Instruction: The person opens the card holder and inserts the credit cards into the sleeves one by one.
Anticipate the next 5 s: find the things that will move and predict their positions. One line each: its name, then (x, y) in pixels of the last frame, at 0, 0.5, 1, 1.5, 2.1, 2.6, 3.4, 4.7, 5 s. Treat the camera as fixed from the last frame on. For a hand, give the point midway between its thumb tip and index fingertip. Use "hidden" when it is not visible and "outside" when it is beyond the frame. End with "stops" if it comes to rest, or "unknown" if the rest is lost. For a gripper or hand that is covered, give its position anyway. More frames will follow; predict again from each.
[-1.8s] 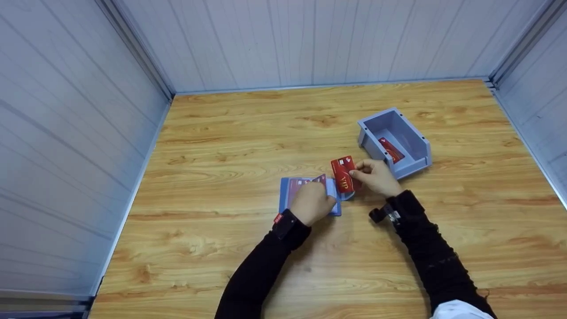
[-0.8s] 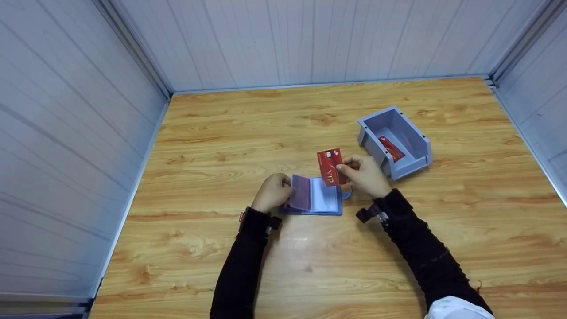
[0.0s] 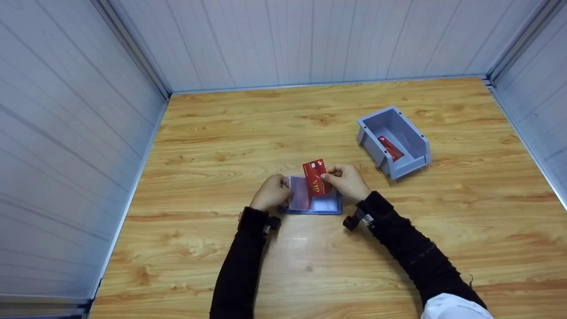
red VIP card: (316, 178) (320, 186) (319, 191) (319, 193) (317, 192) (315, 193) (310, 193) (303, 193) (302, 194)
right hand: (320, 176) (323, 181) (321, 185) (319, 187) (317, 186) (316, 184) (313, 182) stops

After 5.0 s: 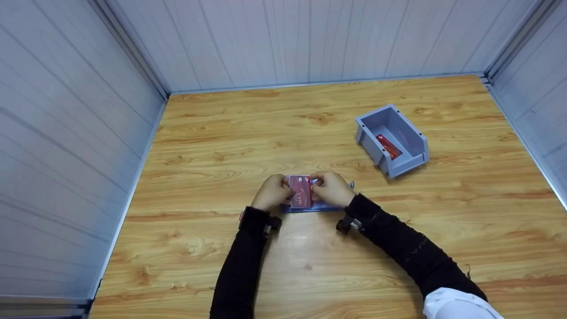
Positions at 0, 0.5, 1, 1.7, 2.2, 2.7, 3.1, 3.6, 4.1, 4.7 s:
left hand: (288, 189) (290, 189) (289, 190) (289, 189) (298, 190) stops
right hand: (308, 182) (309, 183) (317, 189) (318, 191) (338, 163) (381, 123) (383, 132) (388, 144) stops

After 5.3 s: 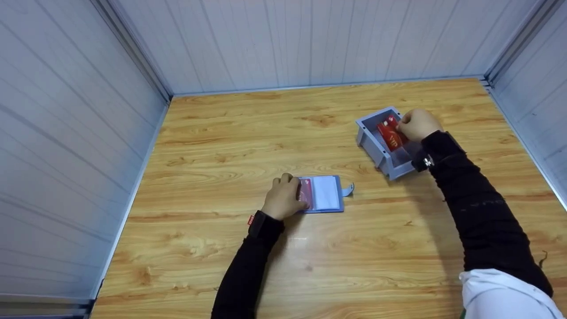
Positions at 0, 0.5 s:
red VIP card: (392, 134) (371, 129)
right hand: (395, 128) (376, 124)

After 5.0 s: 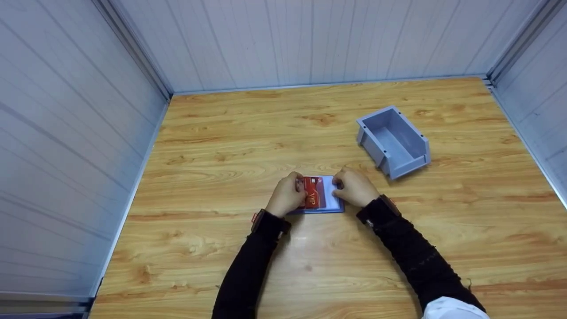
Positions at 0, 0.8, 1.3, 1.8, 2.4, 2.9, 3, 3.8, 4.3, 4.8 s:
blue card holder: (317, 196) (314, 195) (315, 195) (313, 195) (313, 195) (313, 195) (313, 195) (314, 193) (323, 192) (329, 189)
red VIP card: (311, 192) (323, 193) (324, 192) (325, 193) (325, 193) (325, 193) (325, 193) (325, 193) (325, 193) hidden
left hand: (300, 184) (309, 185) (311, 185) (309, 186) (283, 183) (282, 186) (283, 187) (290, 183) (313, 183) (328, 196)

